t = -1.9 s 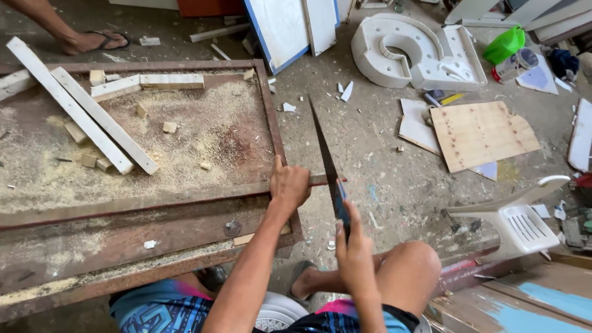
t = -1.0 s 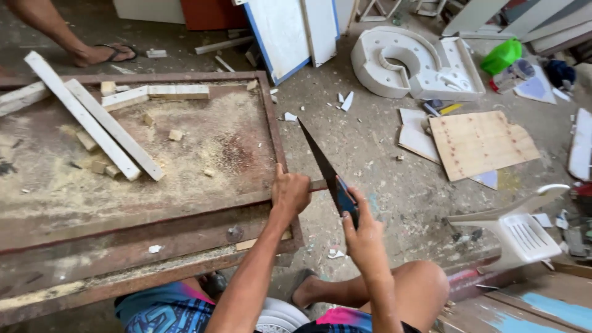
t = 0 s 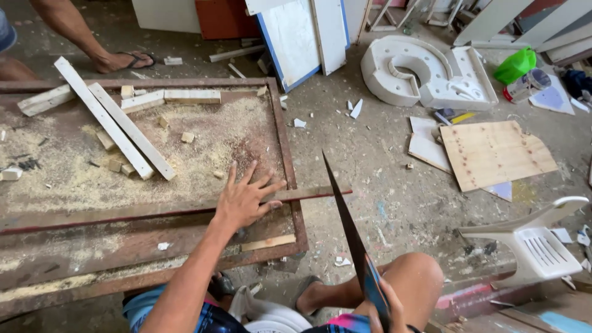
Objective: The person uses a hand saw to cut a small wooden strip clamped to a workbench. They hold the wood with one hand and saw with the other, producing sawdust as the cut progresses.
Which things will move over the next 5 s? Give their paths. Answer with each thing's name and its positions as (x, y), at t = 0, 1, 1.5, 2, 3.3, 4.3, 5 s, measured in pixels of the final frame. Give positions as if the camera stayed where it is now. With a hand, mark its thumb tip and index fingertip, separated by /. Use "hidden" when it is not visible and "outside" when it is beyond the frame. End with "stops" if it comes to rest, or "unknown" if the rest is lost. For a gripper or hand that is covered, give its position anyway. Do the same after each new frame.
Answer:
hand saw with blue handle: (359, 254) (372, 266) (341, 190) (376, 261) (389, 257) (400, 274) (338, 194)
left hand: (281, 207)/(287, 179) (276, 207)/(283, 183) (274, 206)/(280, 183) (275, 207)/(279, 187) (271, 206)/(280, 191) (273, 206)/(277, 192) (280, 207)/(273, 194)
right hand: (368, 295)/(379, 290) (395, 320)/(401, 287) (351, 207)/(349, 187) (406, 317)/(410, 283) (431, 309)/(434, 268) outside/(445, 293) (348, 257)/(360, 229)

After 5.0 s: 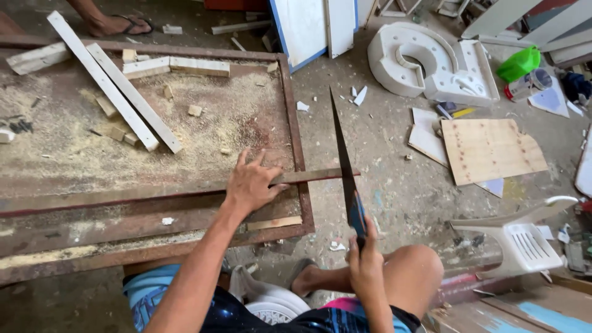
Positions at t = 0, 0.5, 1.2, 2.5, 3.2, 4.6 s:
hand saw with blue handle: (349, 180) (398, 243) (362, 223) hidden (362, 224) (350, 185)
long wooden strip with red side: (172, 189) (176, 191) (178, 185) (182, 194) (185, 189) (174, 195)
left hand: (289, 189)/(282, 176) (286, 190)/(285, 177) (288, 187)/(282, 178) (294, 190)/(285, 176) (292, 188)/(286, 180) (290, 177)/(275, 181)
right hand: (356, 243)/(370, 217) (432, 292)/(439, 284) (391, 294)/(386, 283) unknown

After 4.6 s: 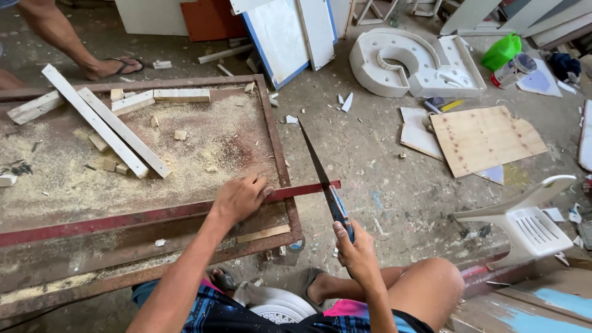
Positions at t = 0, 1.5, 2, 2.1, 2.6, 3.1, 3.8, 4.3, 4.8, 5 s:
hand saw with blue handle: (327, 187) (336, 198) (358, 240) (340, 209) (333, 198) (335, 194) (329, 182) (325, 174) (343, 214) (329, 176)
long wooden strip with red side: (162, 215) (166, 209) (172, 207) (174, 207) (167, 209) (168, 209) (170, 209) (161, 211) (167, 214) (170, 210)
left hand: (271, 186)/(259, 191) (288, 172)/(283, 188) (285, 178)/(285, 189) (286, 177)/(284, 190) (290, 182)/(285, 187) (291, 184)/(284, 188) (292, 181)/(287, 187) (291, 182)/(285, 185) (288, 179)/(287, 187) (285, 177)/(286, 189)
right hand: (337, 222)/(342, 238) (350, 238)/(352, 249) (382, 283)/(375, 286) (354, 246)/(347, 252) (347, 242)/(346, 257) (349, 236)/(348, 248) unknown

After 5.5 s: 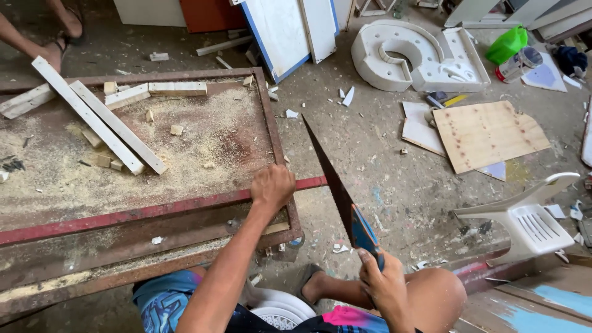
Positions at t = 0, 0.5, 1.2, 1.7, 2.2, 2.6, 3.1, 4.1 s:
hand saw with blue handle: (342, 199) (335, 199) (321, 166) (327, 161) (344, 220) (323, 166) (326, 178) (346, 200)
right hand: (361, 249)/(370, 267) (352, 247)/(359, 264) (330, 209)/(332, 223) (342, 201)/(342, 216) (364, 275)/(366, 290) (333, 209)/(337, 225) (342, 216)/(343, 230) (352, 227)/(360, 238)

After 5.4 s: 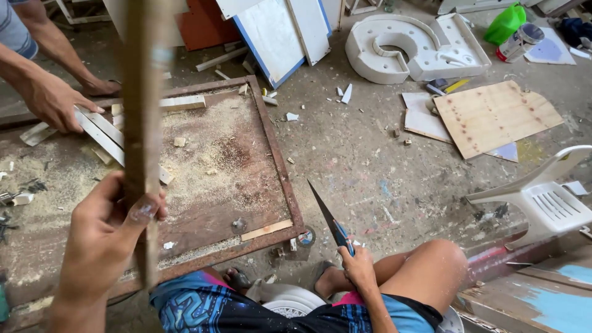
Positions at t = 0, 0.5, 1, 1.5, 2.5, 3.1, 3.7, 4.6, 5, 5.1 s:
hand saw with blue handle: (333, 224) (334, 227) (334, 223) (333, 227) (338, 223) (341, 207) (348, 211) (314, 188) stops
long wooden strip with red side: (143, 102) (125, 227) (149, 221) (222, 210) (115, 215) (130, 211) (157, 224) (143, 236) stops
left hand: (155, 203)/(159, 190) (199, 225)/(193, 206) (199, 201)/(201, 207) (241, 203)/(245, 206) (159, 201)/(157, 199) (244, 196)/(228, 176) (282, 183)/(274, 183) (287, 195)/(270, 180) (286, 200)/(269, 180) (285, 201)/(268, 181)
right hand: (342, 248)/(346, 263) (341, 248)/(348, 261) (342, 249)/(347, 261) (342, 248)/(348, 262) (345, 247)/(350, 260) (348, 244)/(351, 259) (350, 257)/(350, 270) (325, 232)/(330, 243) (322, 236)/(327, 246) (323, 237)/(328, 247)

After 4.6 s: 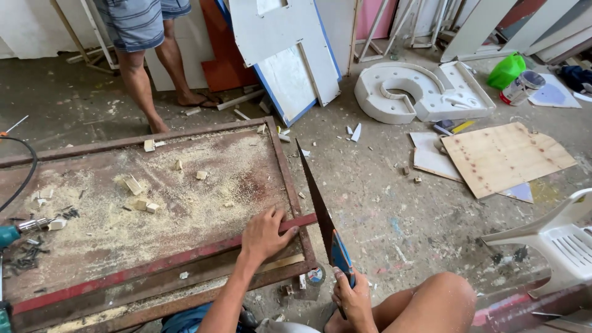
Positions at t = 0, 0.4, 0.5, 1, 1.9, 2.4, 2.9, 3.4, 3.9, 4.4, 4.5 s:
hand saw with blue handle: (326, 222) (324, 222) (324, 222) (328, 203) (342, 274) (357, 281) (345, 263) (351, 245) (346, 259) (358, 244) (343, 216)
long wooden strip with red side: (162, 265) (163, 260) (162, 262) (169, 258) (179, 251) (180, 252) (180, 248) (180, 256) (180, 249) (176, 253) (175, 251)
left hand: (299, 229)/(283, 214) (298, 234)/(282, 213) (298, 234)/(282, 214) (280, 206)/(273, 223) (273, 203)/(272, 222) (283, 207)/(276, 221) (293, 210)/(291, 206) (293, 208)/(293, 211) stops
right hand: (336, 267)/(341, 279) (333, 272)/(338, 282) (334, 272)/(339, 284) (334, 256)/(339, 268) (359, 332)/outside outside/(401, 326) (382, 326)/(375, 292) (389, 292)/(381, 255) (375, 302)/(367, 269) (388, 282)/(383, 255) (365, 253)/(364, 229)

